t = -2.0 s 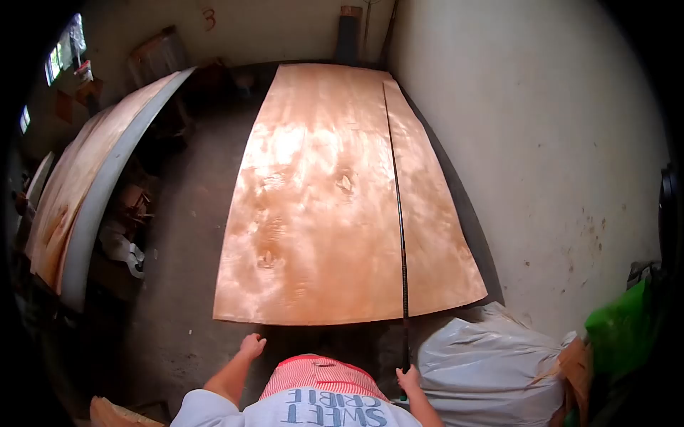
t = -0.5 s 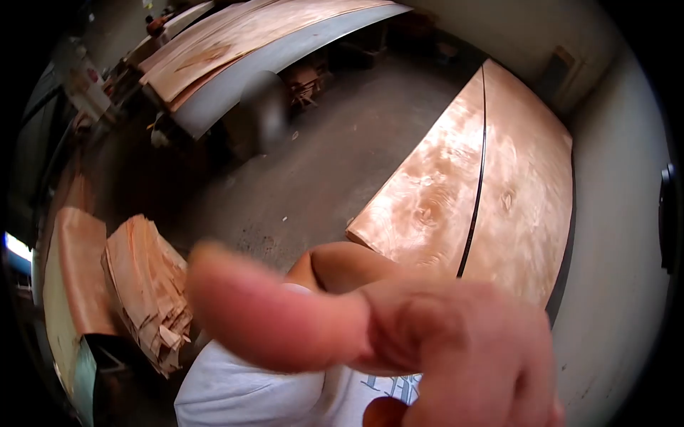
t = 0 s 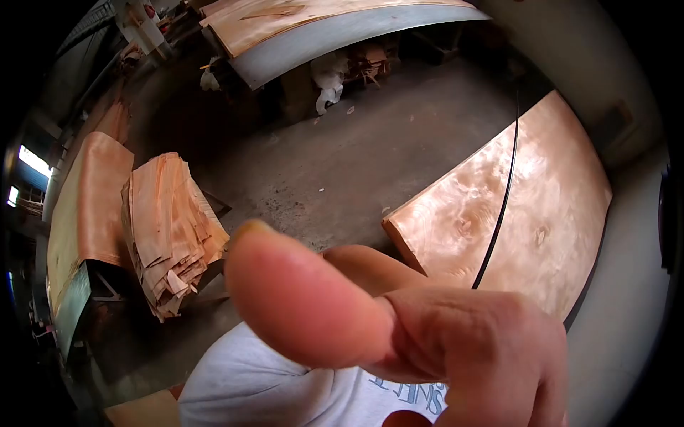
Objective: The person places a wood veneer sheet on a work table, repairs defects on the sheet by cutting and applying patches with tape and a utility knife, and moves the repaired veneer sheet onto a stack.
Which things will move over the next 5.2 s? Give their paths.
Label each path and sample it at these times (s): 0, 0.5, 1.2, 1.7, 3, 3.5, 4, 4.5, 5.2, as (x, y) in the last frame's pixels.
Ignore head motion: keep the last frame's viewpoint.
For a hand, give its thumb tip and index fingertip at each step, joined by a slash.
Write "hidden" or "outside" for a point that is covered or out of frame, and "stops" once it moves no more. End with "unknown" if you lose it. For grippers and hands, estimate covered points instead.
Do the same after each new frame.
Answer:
long thin black rod: (507, 199) (470, 102) (397, 35) (366, 8) outside outside outside (335, 29) (335, 29)
black utility knife: hidden hidden (391, 83) (355, 49) (322, 21) (308, 4) (281, 18) (310, 30) (371, 34)
large wood veneer sheet with knots: (310, 13) (310, 13) (310, 13) (310, 13) (279, 2) (299, 5) (340, 31) stops
left hand: (308, 257)/outside (205, 30)/(236, 52) (283, 105)/(284, 113) (252, 55)/(250, 59) (225, 48)/(227, 50) (233, 70)/(226, 76) (254, 30)/(254, 35) (282, 32)/(283, 36) (325, 29)/(324, 35)
right hand: (430, 349)/(434, 350) (419, 250)/(420, 253) (378, 86)/(381, 90) (352, 48)/(349, 55) (318, 23)/(316, 29) (305, 4)/(301, 10) (277, 17)/(277, 21) (307, 28)/(311, 33) (369, 32)/(374, 36)

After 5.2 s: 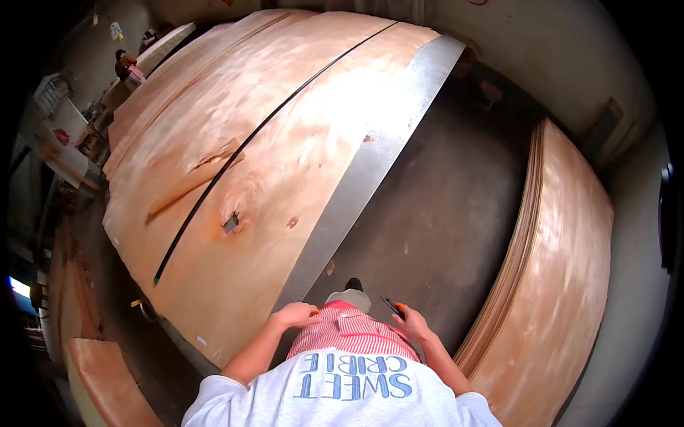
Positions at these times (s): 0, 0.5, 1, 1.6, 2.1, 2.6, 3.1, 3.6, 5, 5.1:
black utility knife: (394, 309) (409, 212) (376, 137) (392, 95) (399, 105) (409, 123) (366, 123) (330, 147) (262, 142) (271, 143)
large wood veneer sheet with knots: (262, 144) (262, 144) (262, 144) (293, 122) (293, 132) (274, 135) (266, 171) stops
veneer strip with cutouts: (195, 179) (195, 179) (195, 179) (195, 179) (195, 179) (195, 179) (195, 179) (195, 179) (211, 158) (217, 154)
left hand: (321, 319)/(317, 313) (372, 211)/(368, 207) (332, 188)/(345, 201) (308, 192)/(308, 196) (312, 217)/(312, 219) (329, 191)/(340, 196) (229, 67)/(293, 70) (169, 133)/(231, 122) (208, 169)/(196, 164) (220, 189)/(194, 182)
right hand: (394, 315)/(397, 305) (414, 220)/(414, 212) (386, 144)/(381, 137) (384, 87)/(385, 96) (391, 98)/(391, 103) (402, 110)/(401, 115) (357, 116)/(355, 124) (319, 146)/(314, 144) (252, 144)/(255, 147) (261, 146)/(265, 148)

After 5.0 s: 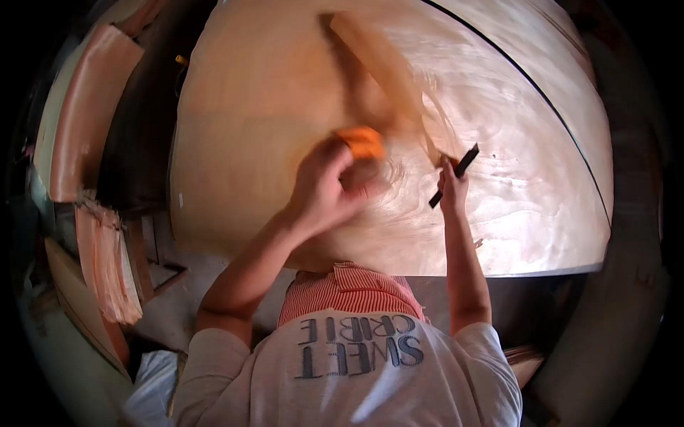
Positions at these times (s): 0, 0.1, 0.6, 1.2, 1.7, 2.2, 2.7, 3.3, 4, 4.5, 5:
black utility knife: (454, 175) (457, 206) (479, 285) (391, 229) (368, 215) (328, 194) hidden hidden (344, 159) (371, 204) (383, 222)
veneer strip with cutouts: (395, 85) (407, 103) (424, 178) (323, 163) (326, 173) (315, 169) (289, 160) (295, 162) (302, 164) (321, 170) (324, 172)
left hand: (373, 182)/(370, 145) (354, 163)/(337, 117) (391, 125)/(403, 123) (308, 183)/(310, 170) (325, 204)/(317, 176) (280, 170)/(270, 153) (293, 176)/(278, 154) (293, 178)/(277, 155) (305, 182)/(306, 164) (310, 181)/(310, 162) (311, 183)/(312, 163)
right hand: (445, 158)/(443, 164) (447, 188)/(447, 196) (474, 266)/(471, 269) (391, 241)/(394, 220) (363, 218)/(367, 203) (335, 211)/(329, 192) (328, 199)/(321, 188) (342, 160)/(321, 155) (367, 168)/(348, 160) (374, 218)/(377, 224) (378, 210)/(377, 199)

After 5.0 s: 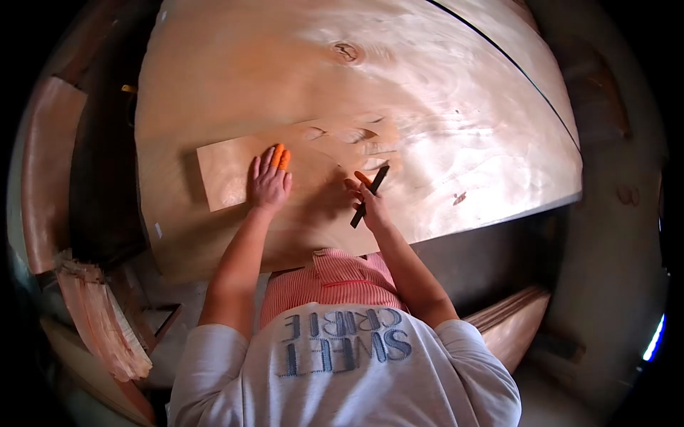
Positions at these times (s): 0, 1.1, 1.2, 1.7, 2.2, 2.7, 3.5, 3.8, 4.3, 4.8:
black utility knife: (370, 195) (381, 175) (378, 172) (357, 148) (335, 137) (342, 172) (356, 166) (422, 145) (496, 164) (418, 164)
veneer strip with cutouts: (299, 160) (300, 160) (300, 160) (301, 160) (294, 159) (287, 161) (298, 148) (387, 116) (474, 133) (485, 146)
knotted veneer offcut: hidden hidden hidden hidden hidden hidden hidden hidden (310, 172) (315, 200)
right hand: (362, 184)/(357, 174) (375, 164)/(373, 155) (371, 162)/(369, 151) (356, 157)/(360, 145) (331, 142)/(328, 144) (336, 167)/(332, 163) (354, 149)/(346, 152) (419, 134)/(412, 135) (487, 162)/(494, 169) (416, 170)/(427, 155)

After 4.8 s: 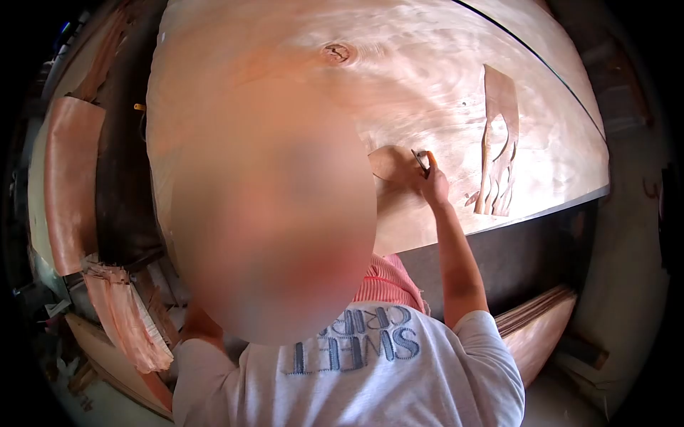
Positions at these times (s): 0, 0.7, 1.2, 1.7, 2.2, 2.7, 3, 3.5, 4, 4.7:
black utility knife: (421, 163) (362, 138) (325, 152) (326, 153) (325, 153) (370, 201) (374, 219) (396, 224) (568, 251) hidden
leaf-shaped veneer patch: (391, 163) (320, 152) (300, 171) (298, 174) (298, 174) (305, 175) stops
knotted veneer offcut: (318, 204) (328, 242) stops
left hand: (264, 208)/(261, 204) (276, 196)/(257, 179) (271, 196)/(255, 181) (275, 199)/(268, 183) (275, 199)/(268, 184) (277, 202)/(266, 186) (281, 207)/(269, 187) (290, 206)/(275, 182) stops
right hand: (419, 170)/(431, 153) (353, 152)/(357, 149) (323, 164)/(328, 158) (324, 166)/(329, 160) (324, 164)/(329, 158) (370, 209)/(371, 188) (372, 223)/(377, 203) (394, 229)/(392, 217) (572, 242)/(572, 231) unknown

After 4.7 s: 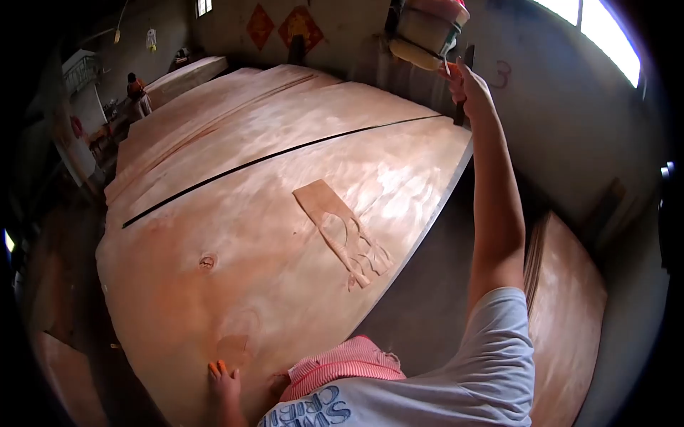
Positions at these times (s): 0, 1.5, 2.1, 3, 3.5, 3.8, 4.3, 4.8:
black utility knife: (464, 85) (455, 116) (460, 137) (322, 324) (274, 351) (256, 339) (255, 335) (274, 331)
strip of white tape: (446, 66) (431, 136) (422, 150) (320, 361) (270, 361) (251, 344) (245, 340) hidden
left hand: (237, 373)/(218, 363) (237, 371)/(219, 362) (237, 371)/(218, 361) (232, 375)/(216, 363) (226, 376)/(217, 366) (225, 375)/(215, 364) (243, 356)/(232, 342) (247, 356)/(236, 342)
right hand: (452, 62)/(445, 65) (447, 95)/(439, 93) (456, 118)/(452, 115) (314, 322)/(315, 324) (267, 355)/(264, 353) (246, 339)/(249, 342) (244, 335)/(246, 338) (270, 337)/(274, 340)

